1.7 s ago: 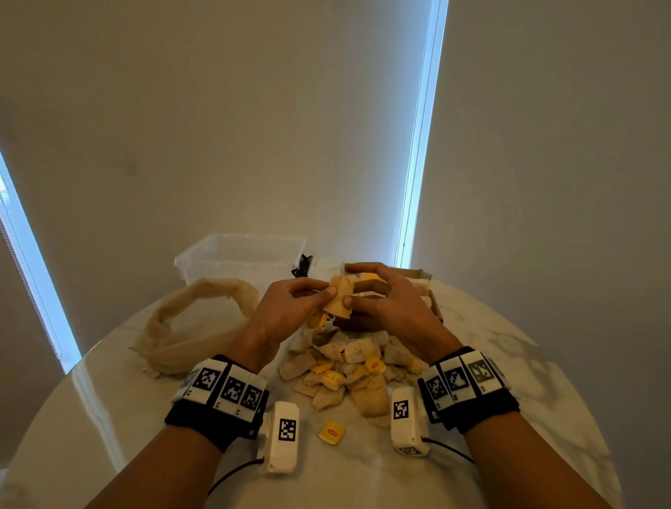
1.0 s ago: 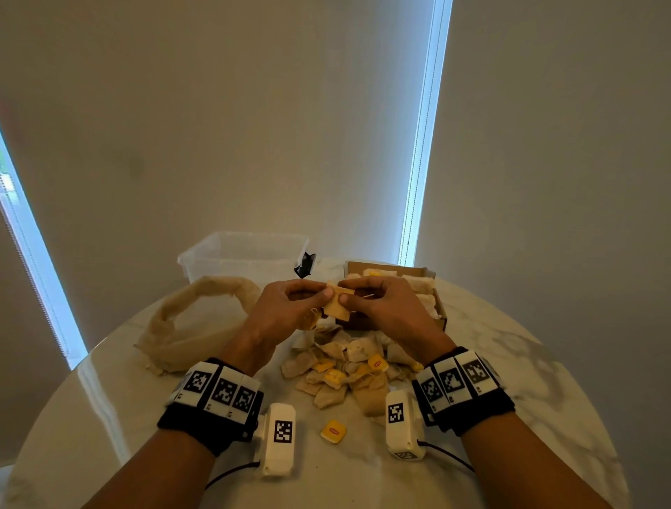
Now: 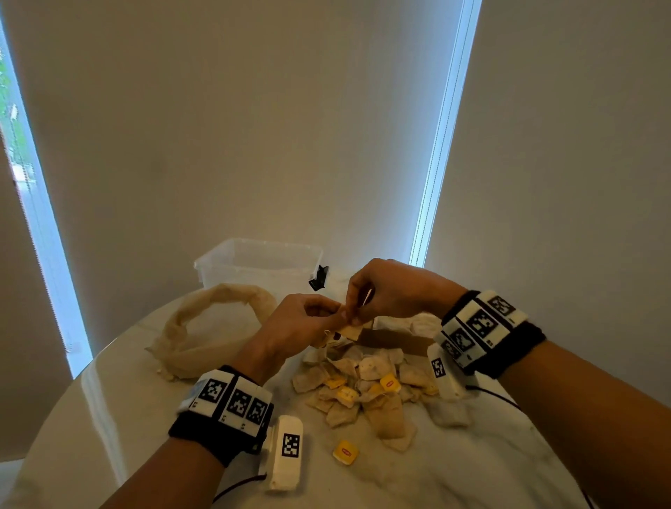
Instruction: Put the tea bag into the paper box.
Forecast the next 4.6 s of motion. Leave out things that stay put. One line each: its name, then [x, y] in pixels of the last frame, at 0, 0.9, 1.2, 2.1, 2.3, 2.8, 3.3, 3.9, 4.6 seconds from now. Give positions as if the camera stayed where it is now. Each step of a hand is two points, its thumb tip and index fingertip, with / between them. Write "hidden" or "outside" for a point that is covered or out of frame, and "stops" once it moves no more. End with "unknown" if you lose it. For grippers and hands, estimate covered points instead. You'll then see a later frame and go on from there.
plain beige tea bag: [352, 329] hidden hidden hidden hidden hidden hidden [364, 313] [364, 313]
tea bag with yellow tag: hidden [325, 330] [325, 331] [326, 330] [326, 331] [343, 319] [357, 313] [413, 285] [402, 294]
left hand: [349, 312]/[346, 308] [331, 306]/[332, 301] [332, 307]/[333, 302] [322, 287]/[337, 304] [309, 284]/[336, 307] [337, 315]/[344, 302] [348, 322]/[348, 299] [344, 309]/[347, 299] [340, 307]/[344, 298]
right hand: [352, 321]/[348, 317] [359, 322]/[358, 317] [357, 319]/[359, 312] [357, 315]/[364, 308] [356, 300]/[358, 294] [351, 311]/[359, 303] [368, 312]/[370, 302] [410, 291]/[406, 278] [399, 306]/[396, 290]

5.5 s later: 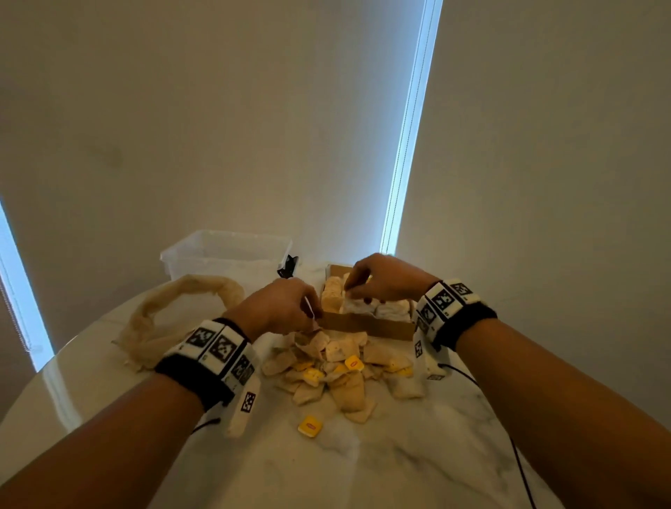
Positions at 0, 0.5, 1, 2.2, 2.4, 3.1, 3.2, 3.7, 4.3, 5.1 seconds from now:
tea bag with yellow tag: hidden [343, 320] [345, 305] [347, 296] [349, 297] [343, 299] [344, 302] [348, 302] [331, 296] [362, 272]
left hand: [317, 325]/[321, 314] [324, 314]/[319, 311] [346, 299]/[336, 295] [347, 295]/[340, 291] [346, 293]/[338, 289] [339, 283]/[335, 284] [342, 285]/[339, 288] [347, 286]/[342, 284] [331, 279]/[326, 279] [321, 280]/[325, 268]
right hand: [348, 295]/[348, 289] [348, 314]/[345, 306] [345, 303]/[339, 305] [360, 285]/[358, 281] [360, 285]/[359, 282] [351, 299]/[351, 294] [346, 302]/[350, 295] [349, 302]/[347, 297] [337, 291]/[336, 293] [367, 268]/[370, 273]

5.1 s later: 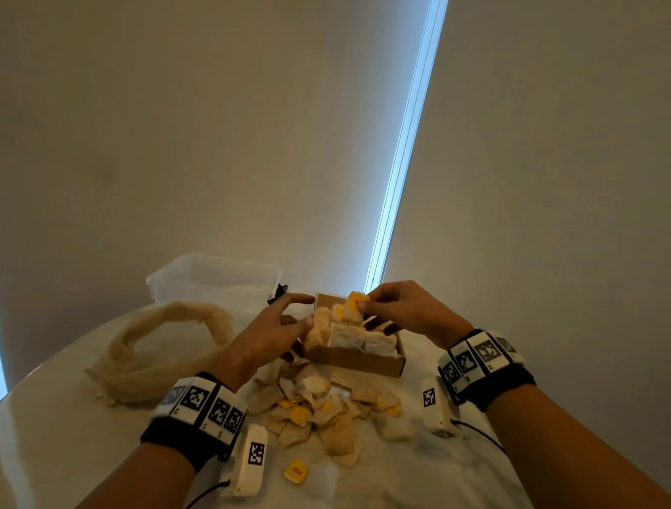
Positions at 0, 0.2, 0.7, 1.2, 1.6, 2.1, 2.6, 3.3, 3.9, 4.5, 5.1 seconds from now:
tea bag with yellow tag: [354, 307] [346, 313] [375, 300] [371, 319] stops
tea bag with yellow tag: hidden hidden [319, 333] [314, 344] [312, 344] [317, 330] [309, 342] [315, 355] [331, 358] [297, 320] [305, 356]
left hand: [313, 314]/[318, 301] [335, 305]/[336, 316] [324, 316]/[325, 316] [315, 329]/[321, 327] [312, 329]/[320, 326] [320, 326]/[326, 309] [309, 324]/[315, 321] [324, 342]/[324, 342] [329, 345]/[336, 339] [290, 309]/[295, 297] [308, 338]/[315, 330]
right hand: [360, 304]/[362, 308] [351, 309]/[354, 313] [377, 293]/[376, 288] [374, 320]/[368, 311] [368, 328]/[366, 315] [354, 301]/[352, 298] [329, 338]/[324, 325] [335, 323]/[328, 317] [333, 324]/[331, 317] [329, 334]/[323, 320] [328, 328]/[323, 318]

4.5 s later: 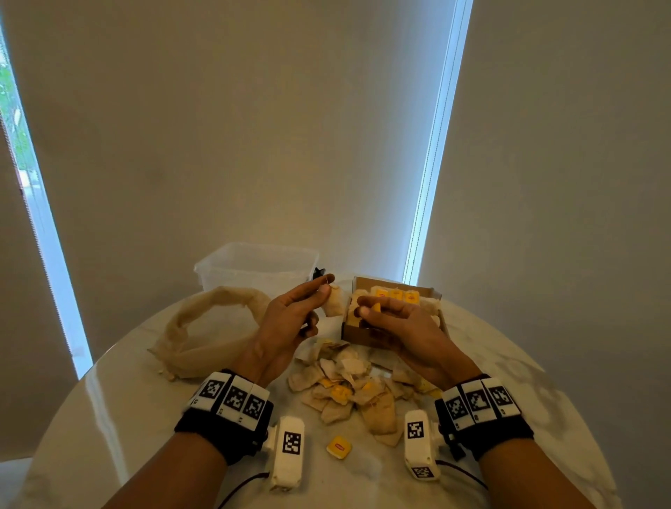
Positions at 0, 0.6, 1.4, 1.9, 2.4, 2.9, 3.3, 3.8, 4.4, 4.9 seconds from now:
tea bag with yellow tag: [333, 301] [342, 335] [347, 311] [351, 318] [350, 319] [343, 334] [349, 331] [418, 300] [428, 303] [428, 304]
left hand: [326, 291]/[331, 279] [346, 319]/[352, 311] [335, 300]/[342, 289] [347, 305]/[350, 292] [340, 310]/[351, 298] [344, 306]/[340, 313] [345, 300]/[340, 306] [337, 308]/[338, 302] [333, 306]/[335, 303] [332, 304]/[335, 301]
right hand: [366, 314]/[360, 301] [364, 307]/[358, 297] [369, 313]/[363, 304] [366, 309]/[360, 292] [361, 309]/[364, 289] [353, 323]/[348, 306] [354, 321]/[353, 311] [421, 293]/[423, 289] [428, 302]/[431, 293] [428, 305]/[435, 292]

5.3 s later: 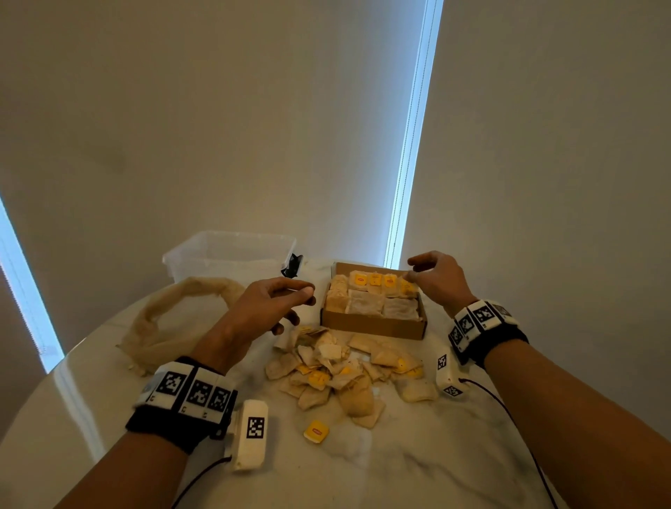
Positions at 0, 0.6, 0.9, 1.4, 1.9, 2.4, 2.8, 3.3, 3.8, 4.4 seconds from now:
plain beige tea bag: hidden [329, 345] [338, 312] [332, 307] [325, 314] [331, 312] [320, 298] [334, 297] [326, 303] [329, 310]
left hand: [308, 287]/[311, 285] [320, 340]/[317, 321] [332, 331]/[341, 301] [325, 315]/[322, 304] [323, 307]/[321, 303] [329, 309]/[327, 301] [317, 294]/[311, 284] [320, 292]/[321, 279] [322, 294]/[316, 283] [324, 302]/[322, 282]
right hand: [404, 274]/[410, 262] [331, 348]/[322, 338] [344, 312]/[340, 306] [340, 307]/[343, 289] [337, 305]/[339, 290] [338, 307]/[336, 292] [333, 294]/[333, 291] [339, 296]/[337, 288] [332, 307]/[346, 293] [336, 302]/[332, 291]

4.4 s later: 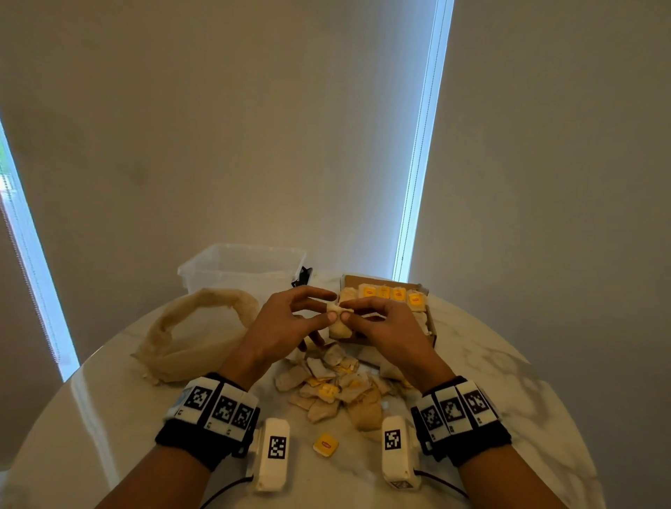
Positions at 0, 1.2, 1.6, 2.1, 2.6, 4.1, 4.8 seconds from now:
plain beige tea bag: [340, 322] [342, 307] [341, 310] [340, 313] hidden hidden hidden
tea bag with yellow tag: hidden hidden hidden hidden [308, 343] [344, 301] [335, 333]
crumpled beige tea bag: hidden hidden hidden hidden hidden [314, 322] [300, 318]
left hand: [335, 314]/[333, 295] [317, 309]/[314, 305] [317, 309]/[314, 305] [307, 300]/[307, 298] [284, 274]/[291, 278] [319, 297]/[329, 315] [330, 316]/[330, 319]
right hand: [347, 314]/[343, 304] [346, 311]/[343, 300] [342, 323]/[337, 318] [340, 313]/[340, 306] [312, 341]/[298, 346] [348, 306]/[341, 302] [344, 323]/[340, 311]

